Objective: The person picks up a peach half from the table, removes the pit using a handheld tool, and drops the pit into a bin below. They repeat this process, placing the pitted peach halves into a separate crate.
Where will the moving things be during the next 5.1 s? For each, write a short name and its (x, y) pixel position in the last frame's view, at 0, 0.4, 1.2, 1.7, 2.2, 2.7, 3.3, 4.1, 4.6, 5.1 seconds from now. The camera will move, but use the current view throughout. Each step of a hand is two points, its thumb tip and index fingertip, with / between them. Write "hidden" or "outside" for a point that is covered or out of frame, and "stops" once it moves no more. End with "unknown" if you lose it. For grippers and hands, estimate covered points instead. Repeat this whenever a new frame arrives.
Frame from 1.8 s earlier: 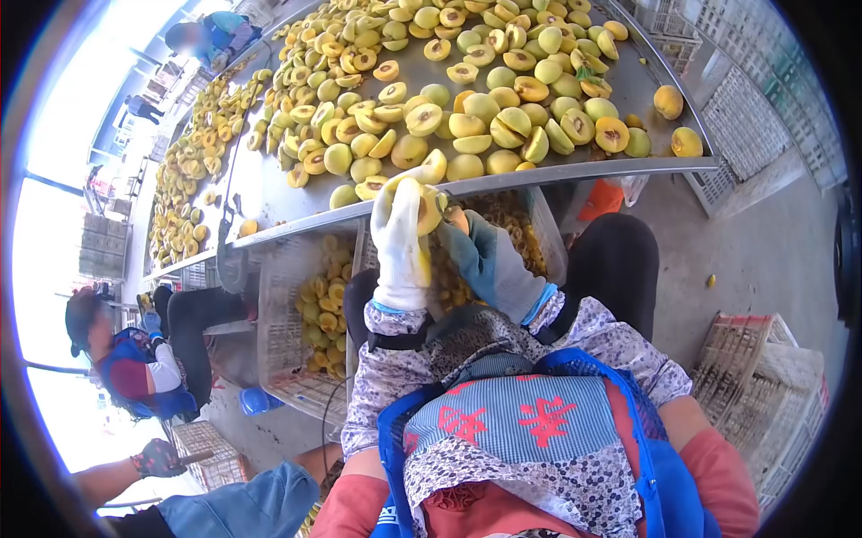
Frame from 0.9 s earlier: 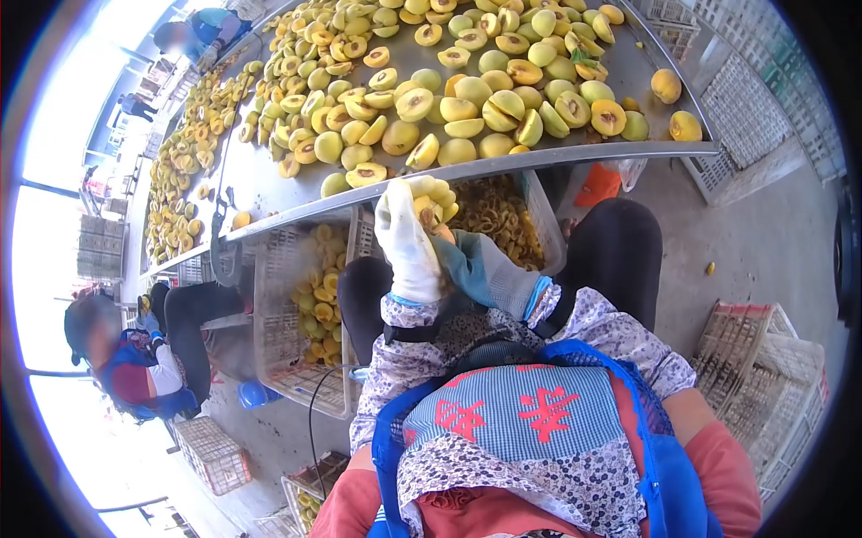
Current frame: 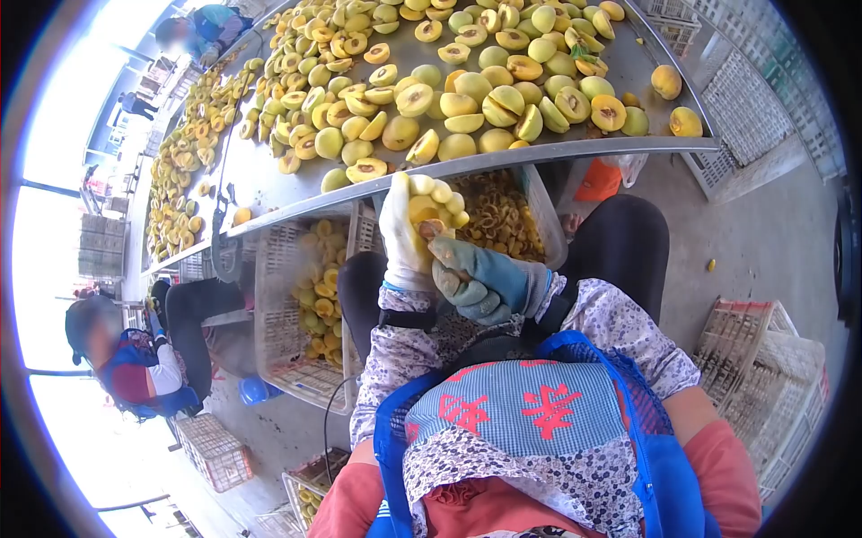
wooden-handled loop pitting tool: (435, 238) (456, 211) (460, 181) (449, 200) (446, 219) (440, 227) (443, 234) (415, 251) (455, 207) (453, 199)
yellow peach half: (423, 147) (423, 147) (431, 167) (430, 189) (438, 199) (441, 206) (448, 215) (404, 212) hidden hidden
yellow peach half: (366, 169) (366, 169) (366, 169) (366, 169) (366, 169) (366, 169) (366, 169) (366, 169) (366, 169) (388, 149)
left hand: (391, 174)/(426, 189) (289, 200)/(284, 201) (429, 155)/(425, 139) (406, 170)/(421, 152) (409, 169)/(439, 168) (420, 172)/(455, 190) (428, 177)/(459, 195) (372, 178)/(399, 180) (323, 176)/(301, 183) (390, 154)/(373, 133)
right hand: (438, 244)/(451, 289) (456, 214)/(453, 254) (455, 201)/(451, 209) (441, 219)/(441, 218) (440, 228)/(434, 239) (443, 226)/(453, 278) (450, 231)/(455, 270) (426, 269)/(439, 296) (457, 213)/(453, 252) (447, 212)/(438, 221)

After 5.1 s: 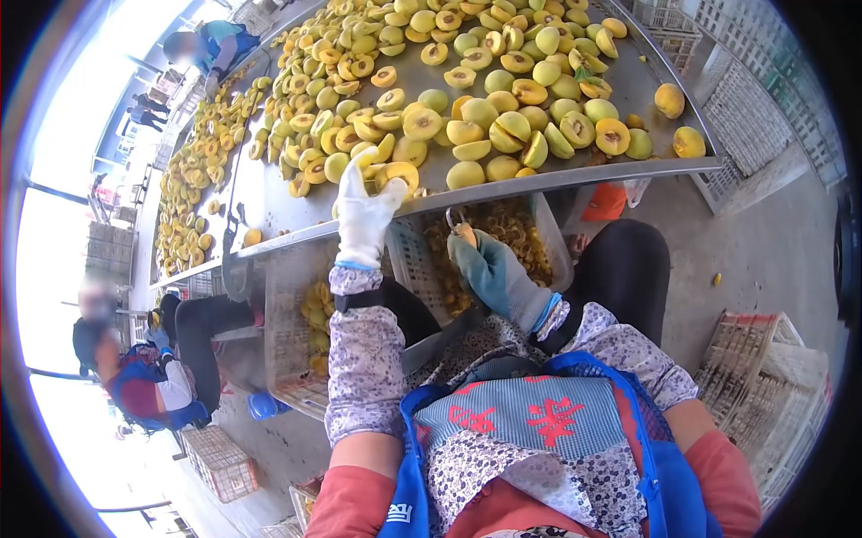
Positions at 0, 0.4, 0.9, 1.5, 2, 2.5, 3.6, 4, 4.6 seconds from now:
wooden-handled loop pitting tool: (461, 229) (450, 227) (450, 247) (441, 264) (443, 263) (471, 243) (436, 286) (456, 254) (433, 238)
yellow peach half: (397, 179) (428, 220) (436, 235) (443, 248) (448, 247) (324, 265) (416, 246) hidden hidden
greenish peach half: (346, 206) (346, 206) (346, 206) (346, 206) (346, 206) (346, 206) (346, 206) (346, 206) (368, 215)
left hand: (399, 184)/(382, 163) (433, 215)/(415, 185) (411, 212)/(427, 200) (418, 209)/(447, 215) (427, 203)/(454, 217) (296, 243)/(313, 232) (381, 215)/(401, 209) (312, 220)/(294, 224) (355, 201)/(371, 183)
right hand: (455, 242)/(447, 250) (445, 242)/(447, 244) (441, 256)/(445, 284) (444, 268)/(463, 312) (445, 275)/(459, 309) (468, 263)/(471, 292) (443, 301)/(451, 317) (454, 271)/(466, 268) (429, 260)/(437, 255)

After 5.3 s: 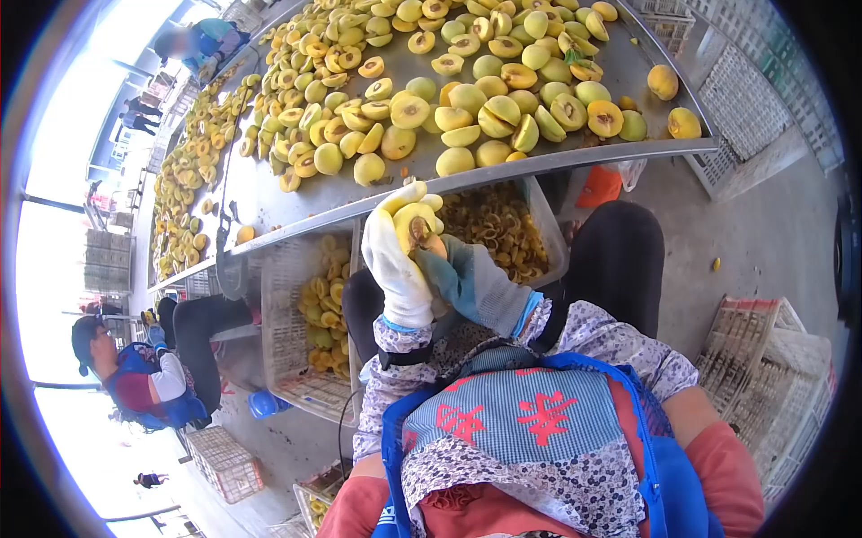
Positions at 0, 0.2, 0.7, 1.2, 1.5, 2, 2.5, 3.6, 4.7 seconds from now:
wooden-handled loop pitting tool: (430, 242) (435, 239) (424, 256) (422, 258) (432, 261) (435, 255) (476, 233) (444, 214) (436, 249)
greenish peach half: (415, 226) (420, 223) (422, 242) (424, 243) (434, 245) (436, 240) (312, 261) hidden hidden
yellow-green peach half: (369, 168) (369, 168) (369, 168) (369, 168) (369, 168) (369, 168) (369, 168) (423, 202) (436, 234)
left hand: (421, 214)/(421, 200) (405, 207)/(422, 190) (403, 198)/(438, 205) (409, 203)/(444, 208) (421, 203)/(452, 213) (418, 199)/(451, 202) (288, 237)/(295, 231) (417, 198)/(415, 169) (415, 196)/(440, 193)
right hand: (422, 254)/(417, 253) (425, 253)/(422, 260) (431, 265)/(450, 305) (434, 269)/(453, 305) (440, 269)/(458, 304) (437, 261)/(455, 304) (472, 229)/(472, 268) (437, 230)/(436, 236) (435, 248)/(456, 298)

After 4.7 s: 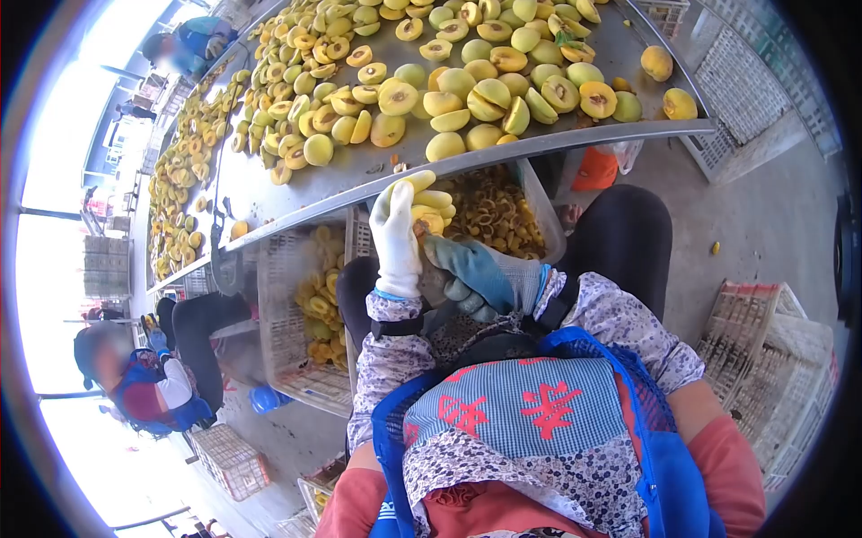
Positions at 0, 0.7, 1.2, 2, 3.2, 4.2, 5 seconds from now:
wooden-handled loop pitting tool: (426, 235) (429, 236) (462, 202) (431, 202) (430, 235) (433, 241) (438, 258)
yellow-green peach half: (426, 221) (369, 228) hidden hidden hidden hidden hidden
orange-yellow peach half: (388, 129) (388, 129) (386, 124) (408, 194) (433, 219) (439, 228) (418, 231)
left hand: (404, 182)/(429, 178) (336, 194)/(358, 180) (392, 126)/(365, 109) (413, 184)/(403, 156) (409, 187)/(437, 190) (415, 190)/(448, 202) (382, 199)/(409, 190)
right hand: (425, 234)/(448, 285) (432, 246)/(442, 286) (455, 218)/(454, 239) (426, 220)/(435, 226) (431, 241)/(455, 284) (433, 253)/(455, 287) (431, 292)/(434, 277)

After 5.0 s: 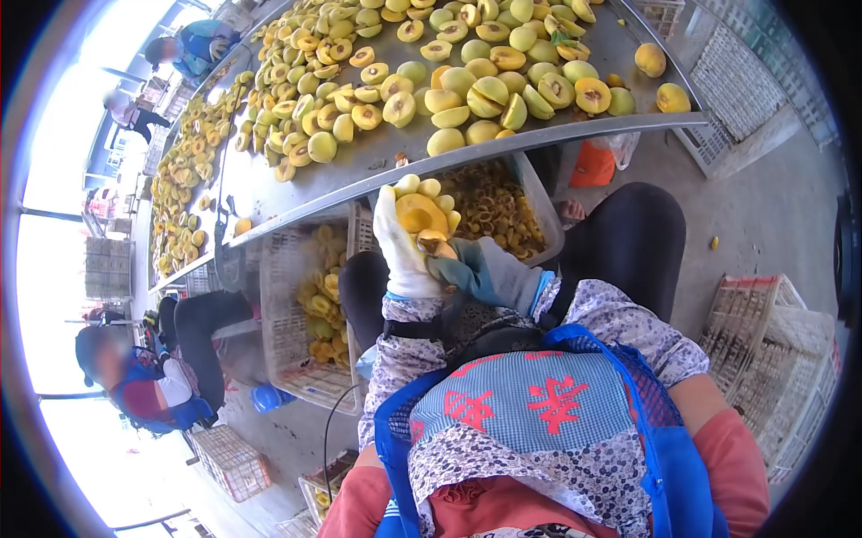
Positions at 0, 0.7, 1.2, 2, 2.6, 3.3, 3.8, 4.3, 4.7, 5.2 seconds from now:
wooden-handled loop pitting tool: (439, 247) (455, 228) (444, 218) (426, 193) (427, 210) (426, 216) (432, 232) (437, 239) (463, 200) (491, 159)
orange-yellow peach half: (420, 219) (275, 263) hidden hidden hidden hidden hidden hidden hidden hidden
yellow peach half: (343, 128) (343, 128) (340, 114) (407, 175) (412, 193) (423, 198) (435, 213) (339, 226) hidden hidden
left hand: (385, 189)/(411, 182) (247, 251)/(259, 239) (355, 118)/(330, 106) (393, 169)/(406, 152) (378, 183)/(404, 162) (385, 175)/(421, 167) (410, 174)/(447, 182) (321, 205)/(328, 190) (373, 156)/(354, 154) (418, 131)/(399, 114)
right hand: (432, 279)/(436, 266) (454, 240)/(465, 238) (441, 230)/(455, 229) (426, 213)/(433, 209) (421, 222)/(418, 244) (425, 225)/(443, 276) (428, 238)/(450, 276) (430, 260)/(433, 264) (462, 212)/(475, 213) (481, 178)/(477, 175)

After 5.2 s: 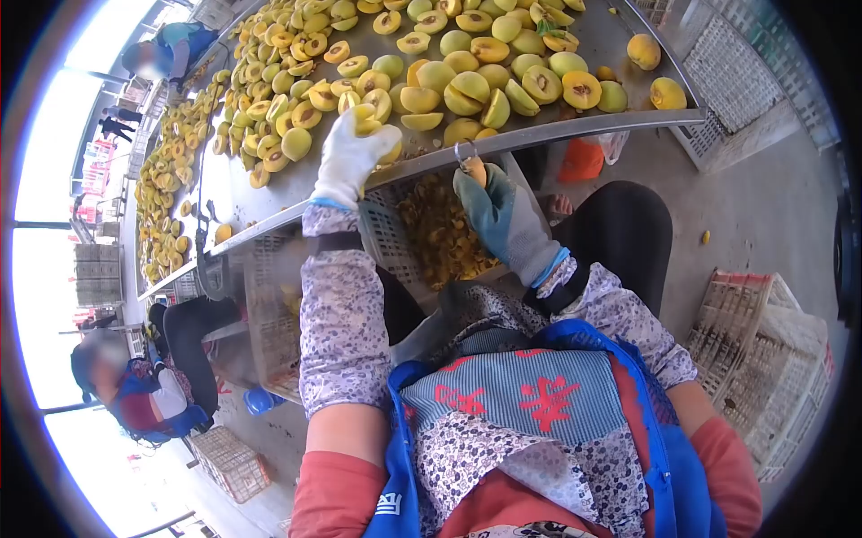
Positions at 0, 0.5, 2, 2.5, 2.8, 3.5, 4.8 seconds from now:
wooden-handled loop pitting tool: (470, 164) (411, 205) (416, 232) (408, 248) (407, 242) (407, 252) (429, 226)
yellow peach half: (381, 145) (381, 198) (404, 216) (406, 228) (406, 229) (407, 238) hidden
left hand: (393, 133)/(374, 114) (363, 178)/(384, 158) (371, 194)/(395, 169) (382, 189)/(412, 184) (378, 190)/(412, 187) (391, 192)/(427, 190) (261, 216)/(247, 217)
right hand: (459, 186)/(456, 180) (403, 224)/(415, 223) (407, 242)/(403, 261) (408, 244)/(438, 295) (409, 246)/(435, 293) (409, 259)/(428, 304) (430, 240)/(444, 232)

